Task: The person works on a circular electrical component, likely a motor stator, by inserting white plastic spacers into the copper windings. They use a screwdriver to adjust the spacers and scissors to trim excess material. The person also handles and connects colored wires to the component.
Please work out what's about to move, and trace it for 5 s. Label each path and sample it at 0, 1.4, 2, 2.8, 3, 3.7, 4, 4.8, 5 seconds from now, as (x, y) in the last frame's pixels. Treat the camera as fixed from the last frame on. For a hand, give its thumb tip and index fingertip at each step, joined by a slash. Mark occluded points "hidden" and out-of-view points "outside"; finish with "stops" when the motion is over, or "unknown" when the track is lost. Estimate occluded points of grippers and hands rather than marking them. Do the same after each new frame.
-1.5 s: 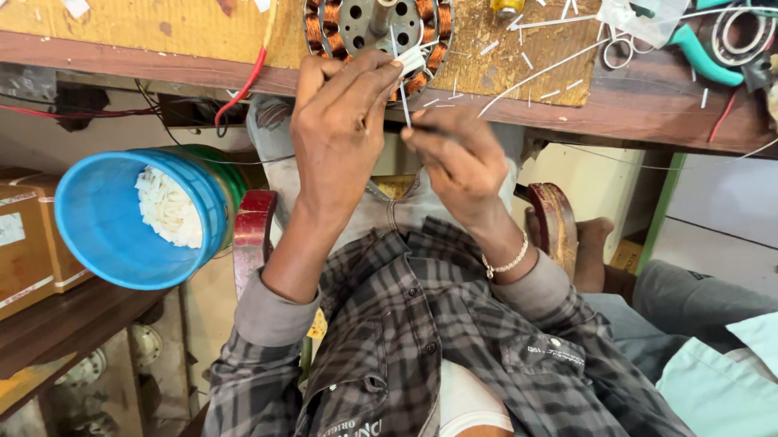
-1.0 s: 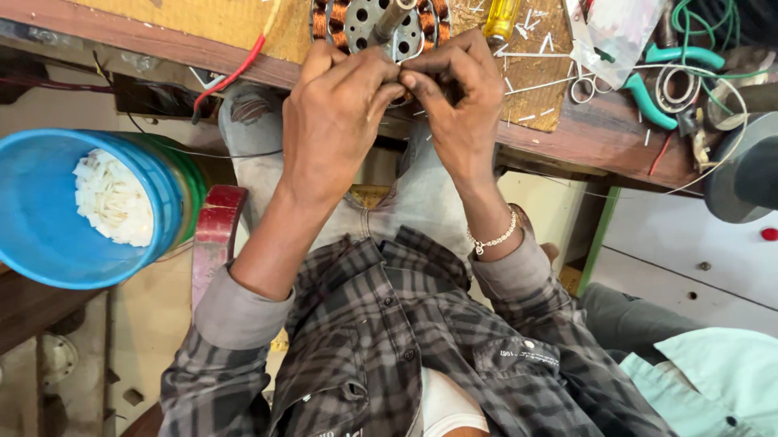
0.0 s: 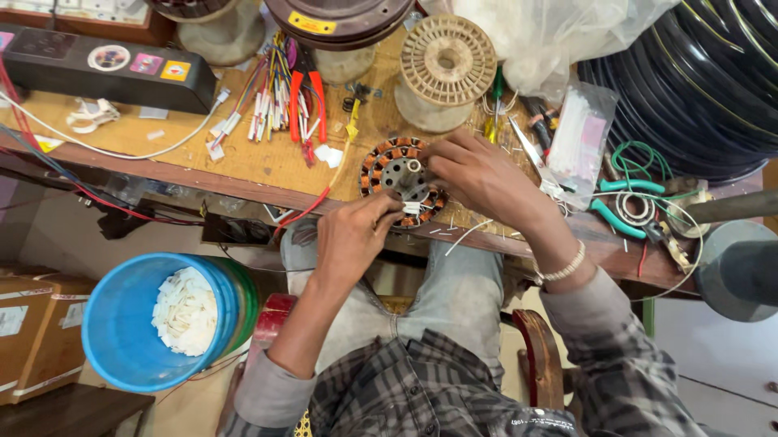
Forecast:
round motor stator with copper windings: (405, 181) (396, 195) (406, 182) (412, 180) (411, 181) (417, 182) (407, 184) stops
white cable tie: hidden (414, 215) hidden hidden hidden hidden (411, 194) (411, 194) (407, 200)
left hand: (399, 215)/(395, 207) (402, 227)/(397, 215) (399, 222)/(394, 214) (409, 218)/(403, 208) (410, 217)/(402, 209) (416, 218)/(412, 210) (389, 217)/(382, 192) (401, 219)/(395, 202) (403, 222)/(399, 204)
right hand: (437, 191)/(436, 175) (422, 208)/(422, 204) (429, 224)/(408, 209) (417, 200)/(423, 193) (420, 213)/(419, 200) (424, 198)/(423, 191) (443, 190)/(453, 181) (429, 206)/(431, 202) (422, 205)/(425, 198)

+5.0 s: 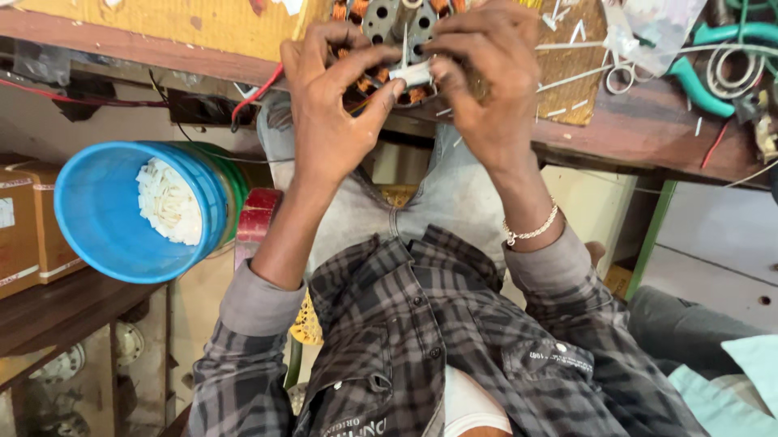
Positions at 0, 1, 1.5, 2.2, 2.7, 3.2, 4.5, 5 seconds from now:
round motor stator with copper windings: (396, 27) (400, 28) (405, 31) (401, 32) (398, 40) (400, 29) (380, 24) (384, 19)
white cable tie: (405, 53) (403, 58) (397, 58) (413, 54) (407, 52) (405, 49) (382, 46) (407, 48)
left hand: (401, 90)/(393, 60) (402, 92)/(392, 51) (400, 101)/(390, 62) (406, 87)/(401, 57) (389, 88)/(383, 60) (384, 86)/(385, 63) (391, 70)/(377, 51) (390, 69)/(378, 64)
right hand: (430, 62)/(434, 49) (415, 81)/(435, 63) (420, 82)/(435, 68) (416, 79)/(427, 63) (442, 76)/(426, 62) (446, 64)/(440, 50) (380, 59)/(396, 39) (409, 30)/(414, 36)

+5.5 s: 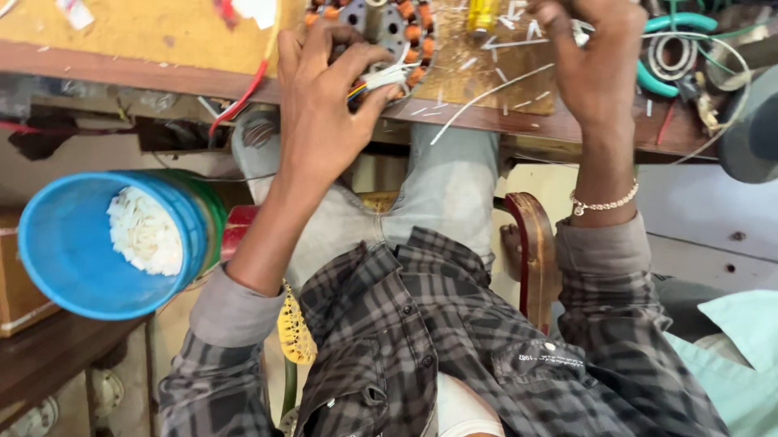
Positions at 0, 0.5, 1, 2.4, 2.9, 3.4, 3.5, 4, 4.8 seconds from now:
round motor stator with copper windings: (370, 27) (377, 32) (374, 32) (362, 25) (362, 34) (357, 33) stops
white cable tie: (517, 44) (514, 58) (510, 76) (376, 85) (390, 88) (362, 95) (355, 103) (332, 89) (333, 86)
left hand: (393, 93)/(383, 58) (390, 81)/(389, 66) (377, 84)/(387, 65) (396, 90)/(382, 63) (366, 84)/(379, 68) (394, 94)/(376, 72) (392, 90)/(375, 78) (373, 93)/(357, 75) (373, 99)/(359, 80)
right hand: (551, 17)/(545, 13) (512, 46)/(516, 34) (558, 85)/(565, 82) (405, 77)/(408, 70) (398, 119)/(401, 87) (400, 82)/(400, 72) (401, 81)/(397, 70) (418, 71)/(404, 58) (395, 12)/outside

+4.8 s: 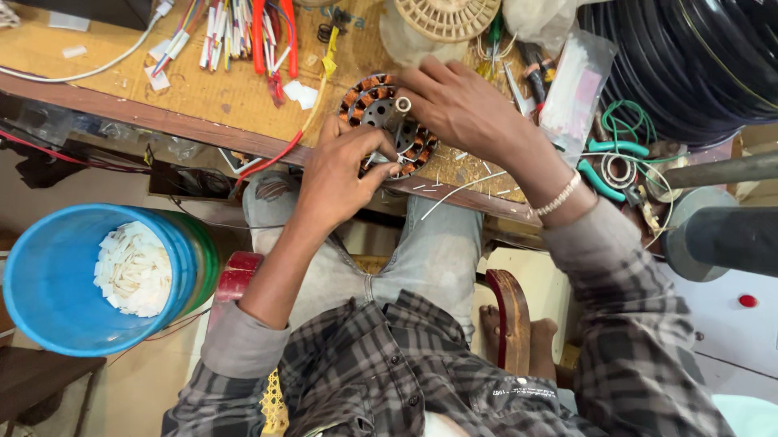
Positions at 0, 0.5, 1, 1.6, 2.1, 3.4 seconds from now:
white cable tie: (371, 159) (367, 167) (370, 169) (368, 173) (364, 172) (374, 176)
right hand: (419, 115)/(410, 97) (404, 175)/(405, 158) (411, 182)/(420, 152) (420, 152)/(417, 153) (413, 178)/(406, 168) (406, 149)/(419, 149)

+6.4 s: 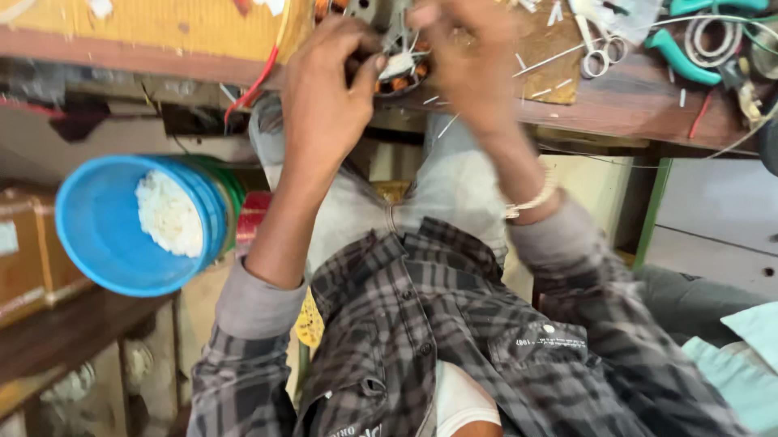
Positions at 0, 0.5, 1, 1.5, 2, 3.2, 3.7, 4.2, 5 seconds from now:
round motor stator with copper windings: (374, 24) (378, 18) (369, 23) (359, 13) (358, 24) (370, 14) (378, 20) stops
white cable tie: (406, 34) (387, 38) (368, 42) (344, 43) (346, 73) (368, 67) (311, 78) hidden hidden
steel scissors: (587, 32) outside outside (425, 128) (390, 127) (414, 122) (487, 82) hidden hidden
thin black wire: (226, 175) (226, 175) (226, 175) (226, 175) (226, 175) (226, 175) (226, 175) (255, 171) (330, 174)
left hand: (379, 55)/(370, 50) (382, 62)/(389, 32) (368, 64)/(363, 44) (350, 54)/(347, 48) (343, 82)/(334, 81) (389, 64)/(375, 58) (326, 82)/(315, 73) (328, 167)/(317, 148) (324, 212)/(325, 190)
right hand: (441, 7)/(444, 16) (583, 16)/outside outside (439, 174)/(423, 149) (399, 157)/(377, 130) (424, 152)/(407, 115) (486, 124)/(478, 82) unknown

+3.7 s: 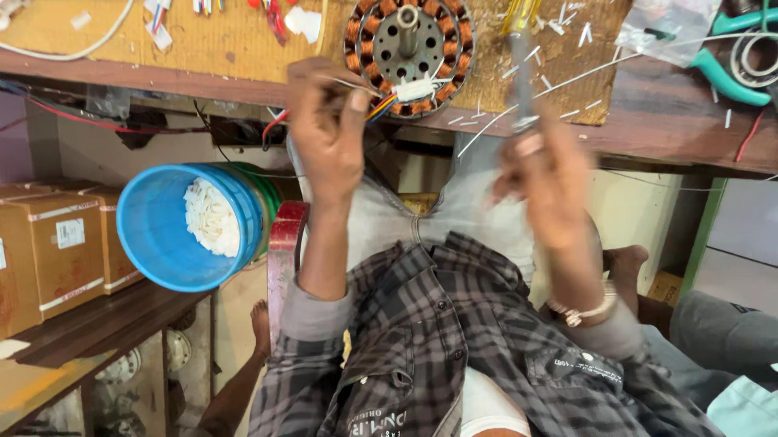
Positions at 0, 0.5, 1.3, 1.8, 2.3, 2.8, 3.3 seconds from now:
steel scissors: (523, 95) hidden hidden hidden hidden hidden (571, 11)
thin black wire: (267, 175) (293, 171) (364, 177) (362, 179) (362, 192) (364, 189) (371, 185)
left hand: (368, 90)/(359, 82) (361, 170)/(351, 152) (355, 213)/(356, 193) (364, 221)/(366, 213) (334, 222)/(338, 224) (352, 218)/(350, 242) (348, 212)/(361, 227)

